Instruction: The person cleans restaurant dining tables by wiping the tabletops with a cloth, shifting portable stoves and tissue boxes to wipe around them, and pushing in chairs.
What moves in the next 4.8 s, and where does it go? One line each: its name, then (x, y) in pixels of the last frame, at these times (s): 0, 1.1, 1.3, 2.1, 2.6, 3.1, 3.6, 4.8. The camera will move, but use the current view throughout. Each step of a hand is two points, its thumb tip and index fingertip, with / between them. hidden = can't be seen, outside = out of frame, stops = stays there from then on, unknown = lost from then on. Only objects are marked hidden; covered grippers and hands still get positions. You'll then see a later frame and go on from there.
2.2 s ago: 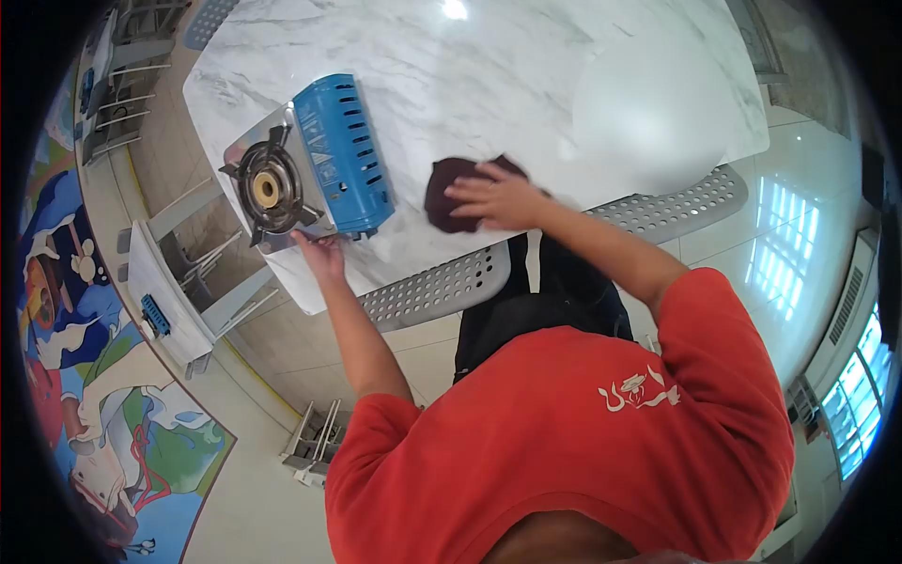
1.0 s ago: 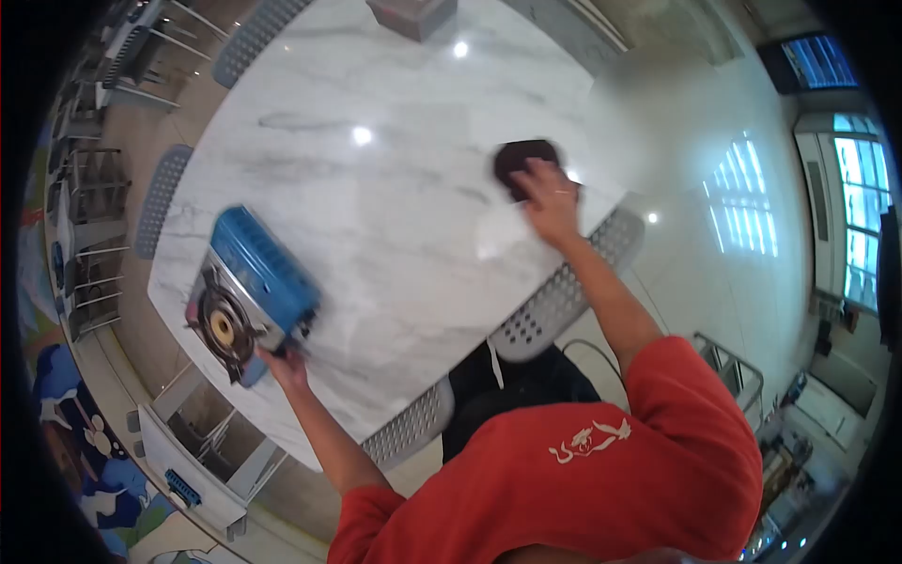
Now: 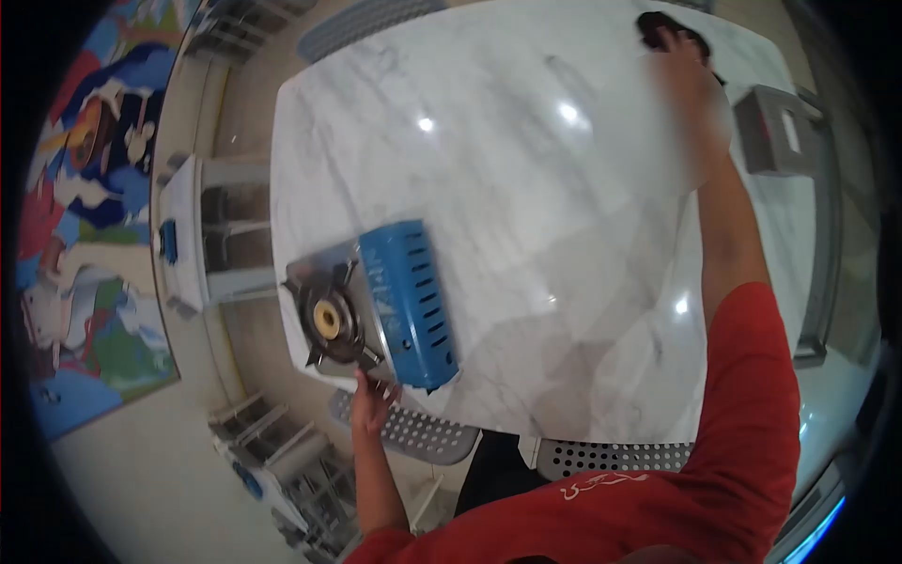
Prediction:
dark maroon cloth: (674, 39) (724, 404) (664, 375) (744, 419) (372, 459) (240, 401) (196, 337) (174, 253)
blue portable gas stove: (371, 307) (446, 253) (495, 268) (529, 262) (529, 262) (529, 262) hidden hidden
left hand: (355, 372)/(374, 362) (402, 316)/(422, 307) (447, 332)/(466, 321) (504, 379)/(511, 362) (320, 463)/(316, 461) (379, 472)/(384, 472) (311, 449)/(319, 449) (183, 326)/(185, 335)
right hand: (656, 53)/(663, 29) (700, 391)/(727, 387) (632, 388)/(651, 364) (732, 418)/(752, 411) (357, 457)/(365, 441) (224, 390)/(223, 389) (183, 324)/(184, 328) (176, 257)/(170, 245)

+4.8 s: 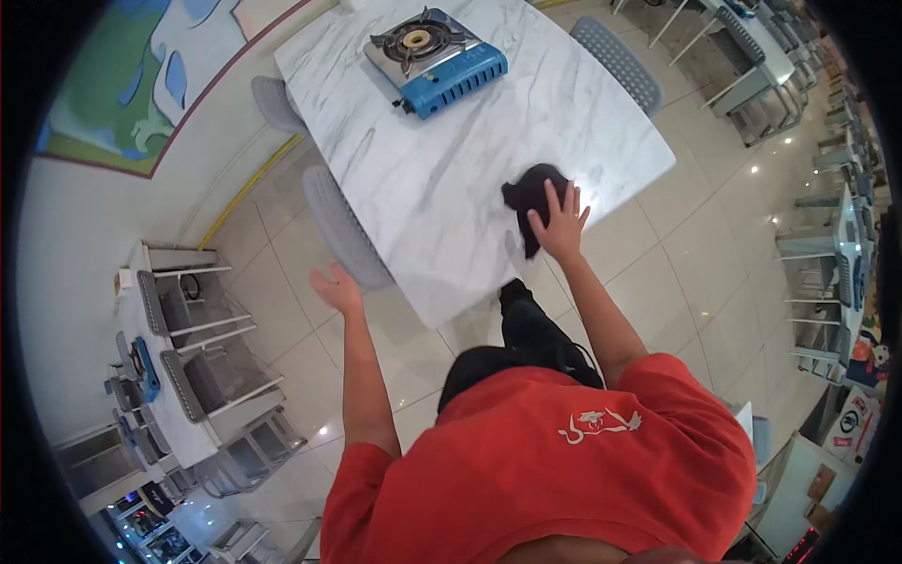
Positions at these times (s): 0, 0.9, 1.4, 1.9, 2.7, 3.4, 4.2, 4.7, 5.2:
dark maroon cloth: (537, 202) (510, 31) (547, 76) (477, 23) (640, 141) (355, 161) (390, 130) (370, 136) (362, 124)
left hand: (332, 262)/(311, 269) (354, 232)/(320, 235) (356, 237)/(319, 237) (363, 239)/(319, 238) (352, 240)/(319, 240) (308, 355)/(304, 348) (236, 185)/(233, 180) (276, 87)/(272, 78) (271, 72)/(268, 67)
right hand: (531, 213)/(550, 182) (498, 31)/(495, 18) (541, 85)/(531, 65) (467, 28)/(456, 16) (633, 139)/(643, 123) (349, 170)/(350, 152) (378, 125)/(393, 113) (359, 153)/(361, 135) (347, 132)/(360, 119)

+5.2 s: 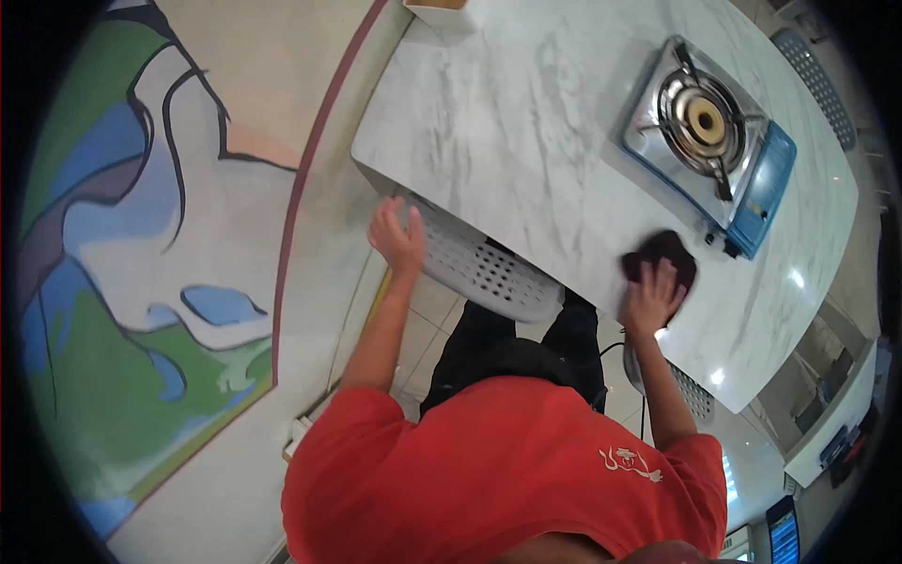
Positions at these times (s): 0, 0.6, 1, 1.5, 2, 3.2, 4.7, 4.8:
dark maroon cloth: (660, 271) (414, 121) (590, 47) (450, 143) outside outside (585, 29) outside
white tissue box with wooden lid: (444, 8) (444, 8) (444, 8) outside outside outside (393, 114) (391, 121)
left hand: (413, 213)/(395, 204) (401, 221)/(396, 212) (462, 14)/outside outside outside outside (406, 136)/(388, 101) (406, 143)/(387, 106)
right hand: (637, 283)/(650, 261) (408, 148)/(398, 130) (578, 44)/(587, 24) (448, 162)/(439, 139) outside outside (574, 29)/(579, 9) outside

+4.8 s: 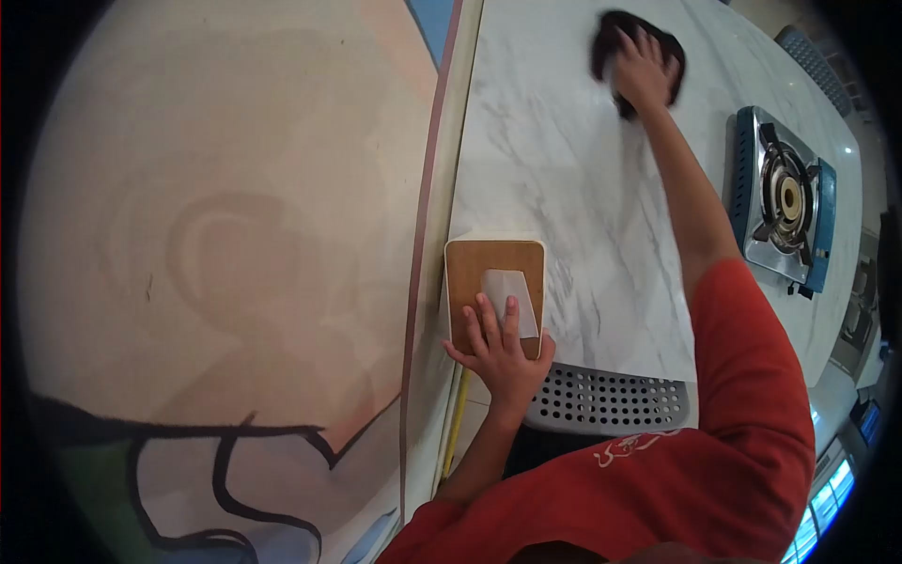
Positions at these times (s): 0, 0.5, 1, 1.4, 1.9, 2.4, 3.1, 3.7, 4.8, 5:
dark maroon cloth: (638, 58) (633, 265) (634, 265) (641, 250) (526, 312) (807, 329) (803, 330) hidden (746, 500) (765, 489)
white tissue box with wooden lid: (495, 298) (498, 311) (539, 167) (563, 58) stops
gray perforated chair: (606, 400) (606, 400) (606, 400) (606, 400) (606, 400) (621, 400) (613, 389) (623, 406) stops
left hand: (540, 334)/(508, 300) (541, 348)/(514, 317) (612, 121)/(567, 44) (539, 398)/(504, 380) (553, 415)/(522, 399) (540, 400)/(503, 400) (537, 391)/(495, 402) (570, 443)/(534, 435) (759, 418)/(748, 410) (757, 413)/(741, 408)
right hand: (619, 60)/(620, 33) (636, 287)/(622, 271) (624, 293)/(619, 269) (618, 257)/(619, 227) (526, 335)/(514, 322) (802, 329)/(810, 318) (797, 342)/(800, 330) (690, 515)/(694, 506) (752, 500)/(749, 497) (773, 486)/(772, 482)

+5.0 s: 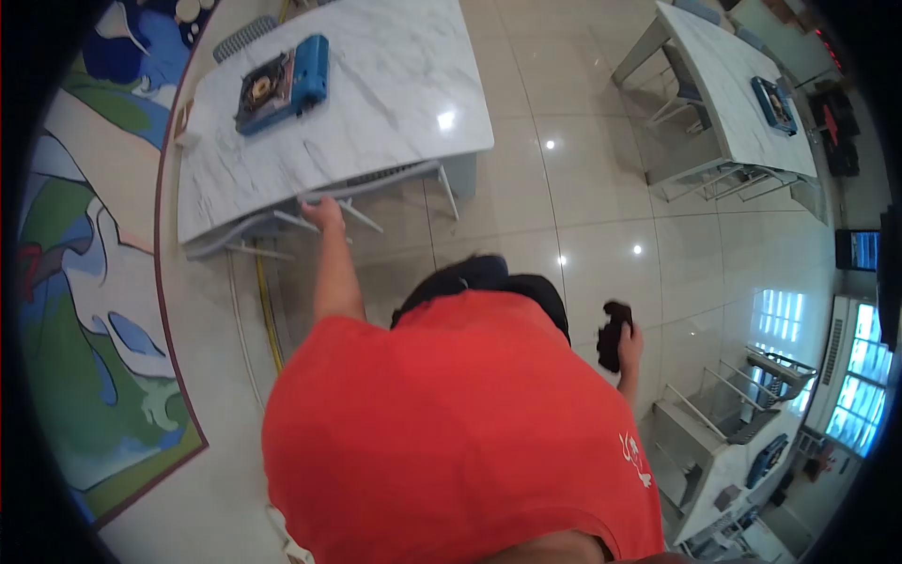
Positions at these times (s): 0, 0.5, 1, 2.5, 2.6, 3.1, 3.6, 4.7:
dark maroon cloth: (613, 336) (512, 118) (444, 110) (409, 39) (418, 3) (611, 15) outside outside
left hand: (321, 194)/(304, 201) (344, 188)/(339, 210) (344, 188)/(338, 208) (531, 219)/(527, 242) (587, 213)/(584, 238) (603, 152)/(601, 162) (480, 40)/(478, 47) outside
right hand: (623, 322)/(623, 321) (521, 118)/(519, 108) (437, 143)/(420, 120) (421, 39)/(407, 42) (427, 6)/(414, 5) (608, 12)/(609, 12) outside outside

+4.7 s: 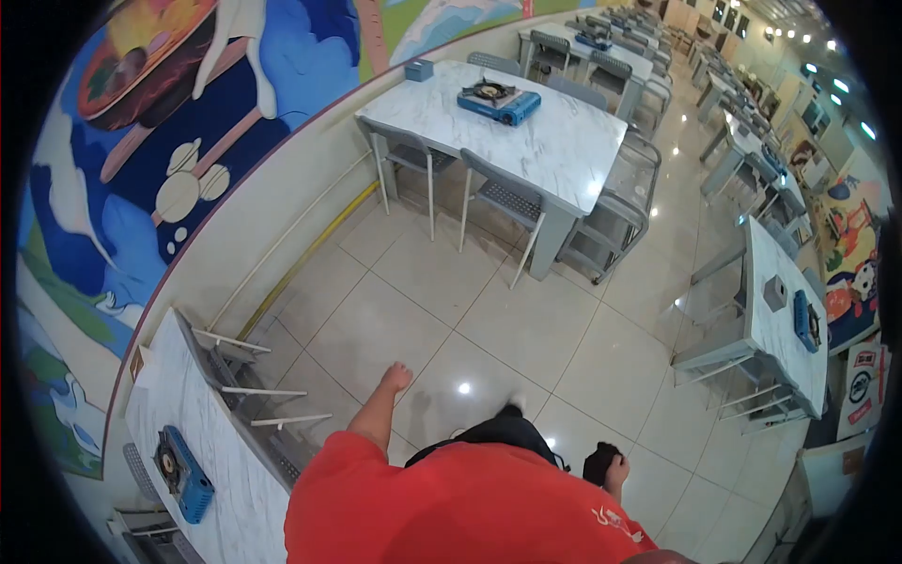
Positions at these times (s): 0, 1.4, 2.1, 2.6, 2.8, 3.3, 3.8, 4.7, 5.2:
dark maroon cloth: (600, 464) (576, 158) (555, 100) (564, 116) (543, 104) (516, 96) (551, 105) (563, 97) (577, 137)
left hand: (411, 375)/(404, 371) (493, 175)/(475, 176) (492, 180)/(472, 177) (493, 180)/(474, 178) (493, 180)/(474, 176) (497, 177)/(477, 175) (495, 181)/(475, 175) (497, 174)/(477, 169) (498, 179)/(478, 181)
right hand: (616, 453)/(615, 452) (569, 158)/(570, 148) (547, 97)/(547, 92) (558, 118)/(553, 113) (538, 106)/(531, 102) (512, 97)/(506, 94) (548, 107)/(541, 106) (559, 95)/(556, 91) (571, 134)/(576, 128)

